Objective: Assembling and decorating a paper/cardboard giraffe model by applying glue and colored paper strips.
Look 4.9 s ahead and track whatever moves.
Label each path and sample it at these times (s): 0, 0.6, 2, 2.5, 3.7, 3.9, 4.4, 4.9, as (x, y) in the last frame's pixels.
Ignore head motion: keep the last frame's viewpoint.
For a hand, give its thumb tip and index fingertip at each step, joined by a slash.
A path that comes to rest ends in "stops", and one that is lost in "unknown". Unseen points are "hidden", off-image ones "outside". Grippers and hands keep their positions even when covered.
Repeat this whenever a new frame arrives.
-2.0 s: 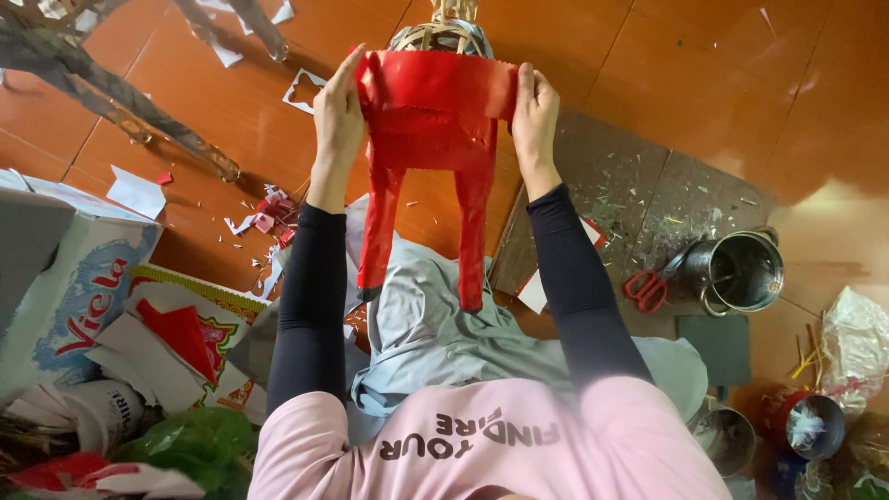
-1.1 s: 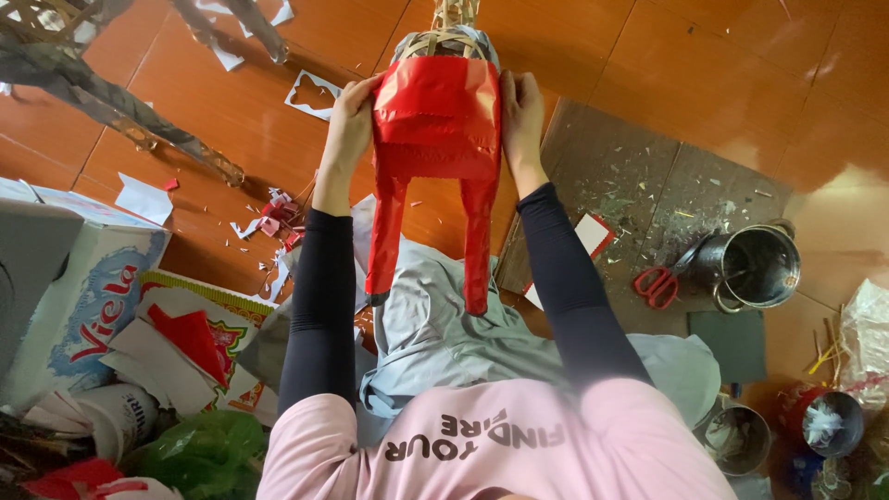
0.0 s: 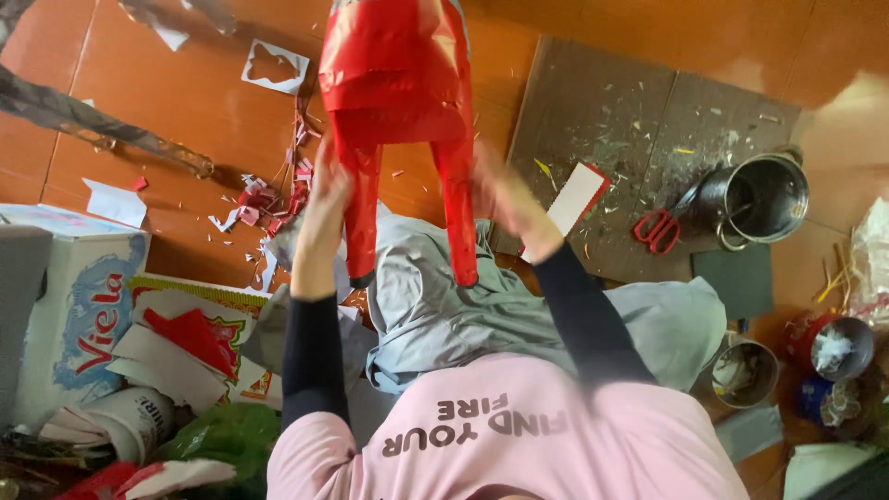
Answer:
bamboo giraffe model covered in red and grey paper: (396, 76) (421, 83) (380, 74) stops
single red paper strip with white back: hidden hidden hidden (490, 211) (495, 190) (498, 203) (473, 176) (494, 185)
thin glue applicator stick: hidden hidden hidden hidden (644, 213) (643, 219) (563, 189) (514, 174)
stack of red and white paper strips: (572, 204) (572, 204) (518, 197) (491, 229) (537, 213) stops
left hand: (350, 174)/(333, 132) (389, 162)/(383, 147) (464, 227)/(471, 231) (468, 238)/(471, 231) (468, 230)/(464, 228) (466, 225)/(462, 222) (481, 216)/(484, 211) (489, 224)/(493, 224)
right hand: (474, 171)/(462, 146) (462, 185)/(465, 150) (485, 238)/(480, 234) (577, 189)/(581, 193) (632, 235)/(626, 231) (638, 235)/(628, 229) (568, 231)/(558, 231) (538, 208)/(527, 190)

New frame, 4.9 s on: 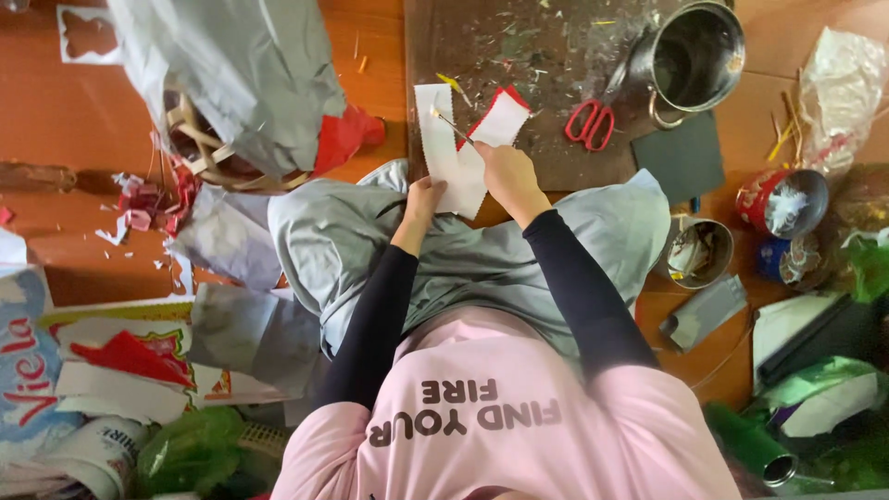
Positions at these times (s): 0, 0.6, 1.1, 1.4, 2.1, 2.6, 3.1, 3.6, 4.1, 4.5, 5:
bamboo giraffe model covered in red and grey paper: (243, 76) (243, 76) (243, 76) (243, 76) (243, 76) (243, 76) (243, 76) (243, 76) (243, 76) (243, 76) (283, 85)
single red paper strip with white back: (438, 136) (439, 126) (447, 126) (451, 131) (451, 132) (460, 158) (402, 186) (330, 151) (327, 153) (323, 158) (329, 165)
thin glue applicator stick: (454, 128) (466, 191) (473, 217) (485, 132) (658, 97) (673, 104) (689, 110) stops
left hand: (445, 181)/(449, 178) (440, 172)/(447, 168) (440, 165)/(441, 161) (444, 173)/(454, 168) (447, 177)/(459, 173) (435, 175)/(443, 167) (346, 237)/(338, 226) (170, 174)/(174, 160) (158, 141)/(178, 132) (166, 124)/(186, 112) (198, 115)/(200, 101)
right hand: (490, 159)/(474, 140) (507, 235)/(492, 220) (505, 254)/(497, 237) (507, 175)/(501, 154) (648, 122)/(652, 107) (464, 185)/(458, 174) (425, 179)/(405, 176) (385, 139)/(373, 132) (373, 118)/(359, 106) (363, 96)/(349, 81) (369, 94)/(366, 49)

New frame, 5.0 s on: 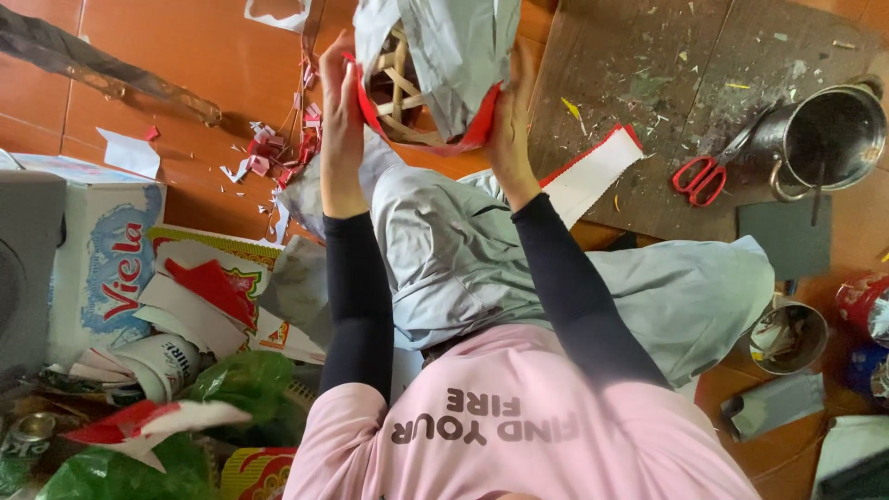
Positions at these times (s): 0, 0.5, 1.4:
bamboo giraffe model covered in red and grey paper: (435, 62) (430, 59) (371, 82)
single red paper strip with white back: (431, 149) (429, 146) (341, 152)
stack of red and white paper strips: (590, 176) (590, 176) (565, 174)
left hand: (349, 71)/(354, 60) (325, 94)/(318, 48) (513, 206)/(510, 190)
right hand: (509, 89)/(518, 48) (510, 92)/(520, 37) (541, 208)/(553, 178)

